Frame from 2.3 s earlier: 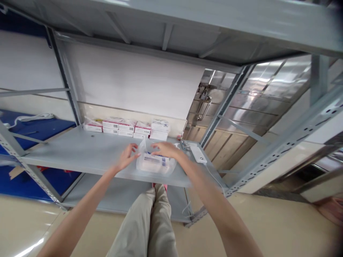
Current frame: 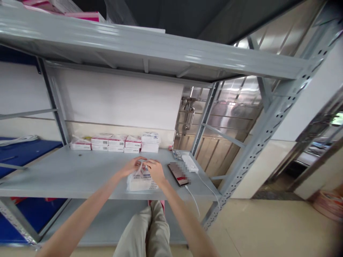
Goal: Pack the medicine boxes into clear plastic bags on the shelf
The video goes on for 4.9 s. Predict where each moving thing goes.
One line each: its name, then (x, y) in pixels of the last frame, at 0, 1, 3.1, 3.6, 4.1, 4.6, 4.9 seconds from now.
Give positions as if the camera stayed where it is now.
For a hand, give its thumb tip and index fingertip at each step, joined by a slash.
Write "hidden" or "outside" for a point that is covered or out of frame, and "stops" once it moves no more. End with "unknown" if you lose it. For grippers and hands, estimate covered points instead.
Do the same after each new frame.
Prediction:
clear plastic bag with white and blue medicine box: (141, 178) (145, 175) (152, 132) stops
left hand: (145, 165)/(146, 165) (141, 182)/(143, 164) (146, 136)/(139, 132) (145, 174)/(148, 170) stops
right hand: (148, 165)/(141, 165) (147, 179)/(149, 162) (158, 139)/(162, 134) (150, 173)/(150, 168) stops

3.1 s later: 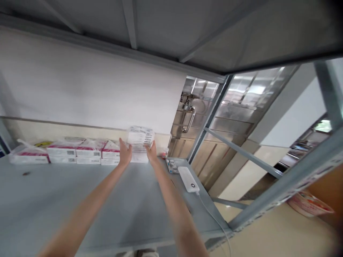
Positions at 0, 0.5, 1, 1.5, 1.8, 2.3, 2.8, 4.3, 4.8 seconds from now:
left hand: (131, 144)/(121, 138) (128, 202)/(133, 194) (128, 205)/(131, 196) (129, 205)/(132, 197) (130, 204)/(131, 196) (129, 203)/(131, 195) (128, 204)/(130, 195) (162, 211)/(161, 200) unknown
right hand: (147, 148)/(153, 139) (135, 201)/(135, 190) stops

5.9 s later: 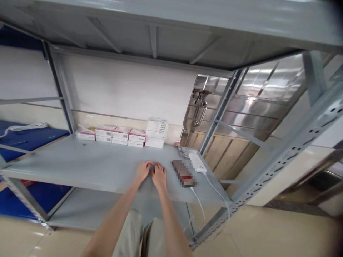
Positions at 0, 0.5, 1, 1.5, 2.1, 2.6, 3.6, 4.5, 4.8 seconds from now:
pink and white medicine box: (137, 136) (137, 136) (137, 136) (137, 136) (137, 136) (137, 136) (139, 135) (144, 175) (147, 170)
clear plastic bag with handles: (137, 133) (137, 133) (137, 133) (137, 133) (137, 133) (137, 133) (140, 132) (144, 174) (146, 167)
left hand: (148, 165)/(153, 165) (149, 165)/(153, 166) (149, 165)/(153, 166) (148, 165)/(153, 166) (148, 166)/(153, 166) (150, 168)/(154, 169) (140, 133)/(140, 133) (148, 164)/(149, 163) (133, 159)/(139, 157)
right hand: (155, 170)/(153, 165) (154, 170)/(153, 165) (154, 170)/(153, 165) (154, 170)/(153, 165) (154, 170)/(153, 165) (154, 170)/(153, 165) (156, 170)/(153, 165) (150, 165)/(146, 160) (156, 162)/(154, 163)

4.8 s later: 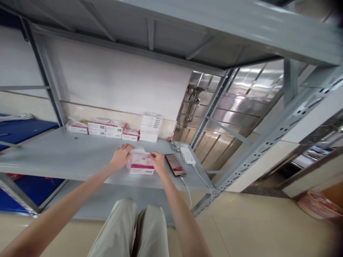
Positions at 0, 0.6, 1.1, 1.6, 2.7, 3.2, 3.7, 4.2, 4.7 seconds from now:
pink and white medicine box: (141, 163) (137, 163) (143, 163) (143, 165) (143, 165) (141, 162) (145, 153) (104, 144) (83, 145)
clear plastic bag with handles: (140, 159) (130, 157) (129, 168) (136, 168) (135, 167) (138, 169) stops
left hand: (128, 153)/(133, 150) (132, 167)/(136, 162) (126, 181)/(131, 178) (124, 158)/(129, 161) (124, 167)/(125, 159) (133, 164)/(133, 157) unknown
right hand: (149, 155)/(148, 156) (140, 162)/(139, 162) (147, 170)/(143, 167) (153, 175)/(149, 178) (156, 173)/(155, 165) (146, 174)/(145, 153) (148, 160)/(151, 148) (109, 146)/(117, 144) (101, 152)/(102, 143)

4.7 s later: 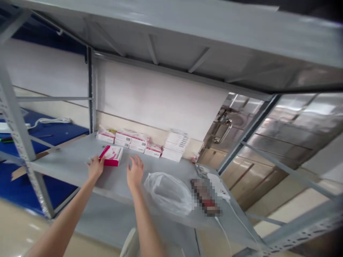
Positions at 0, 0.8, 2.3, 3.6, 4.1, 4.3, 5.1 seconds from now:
clear plastic bag with handles: (168, 193) (151, 180) (154, 196) (158, 184) (157, 183) (154, 172) (151, 175)
left hand: (105, 158)/(104, 156) (130, 171)/(121, 157) (161, 185)/(162, 184) (141, 155)/(141, 158) (141, 153)/(142, 155) (137, 154)/(138, 156) (149, 187)/(143, 196)
right hand: (128, 167)/(130, 157) (148, 172)/(146, 166) (173, 196)/(173, 180) (199, 191)/(194, 187) (200, 173)/(197, 170) (180, 177)/(182, 171) (158, 185)/(159, 179)

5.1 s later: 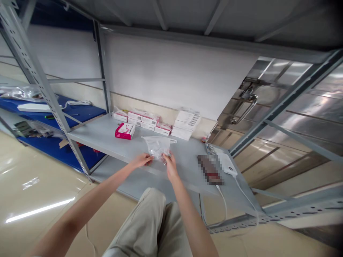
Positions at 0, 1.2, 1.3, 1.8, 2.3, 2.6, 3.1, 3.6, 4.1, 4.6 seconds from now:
clear plastic bag with handles: (158, 148) (155, 156) (154, 157) (153, 157) (157, 166) (156, 162) (153, 157) (153, 154) (152, 153) (151, 151)
left hand: (156, 155)/(151, 162) (134, 153)/(132, 157) (134, 154)/(133, 162) (136, 157)/(134, 160) (142, 166)/(145, 155) (139, 167)/(142, 157) (133, 159)/(139, 156) (143, 151)/(147, 147) (153, 165)/(160, 156) (147, 161)/(153, 152)
right hand: (164, 154)/(166, 150) (179, 164)/(178, 163) (178, 167)/(177, 166) (180, 178)/(178, 176) (145, 146)/(146, 147) (150, 138)/(149, 139) (149, 134)/(147, 134) (189, 110)/(186, 105) (191, 109)/(188, 108) (193, 110)/(190, 111)

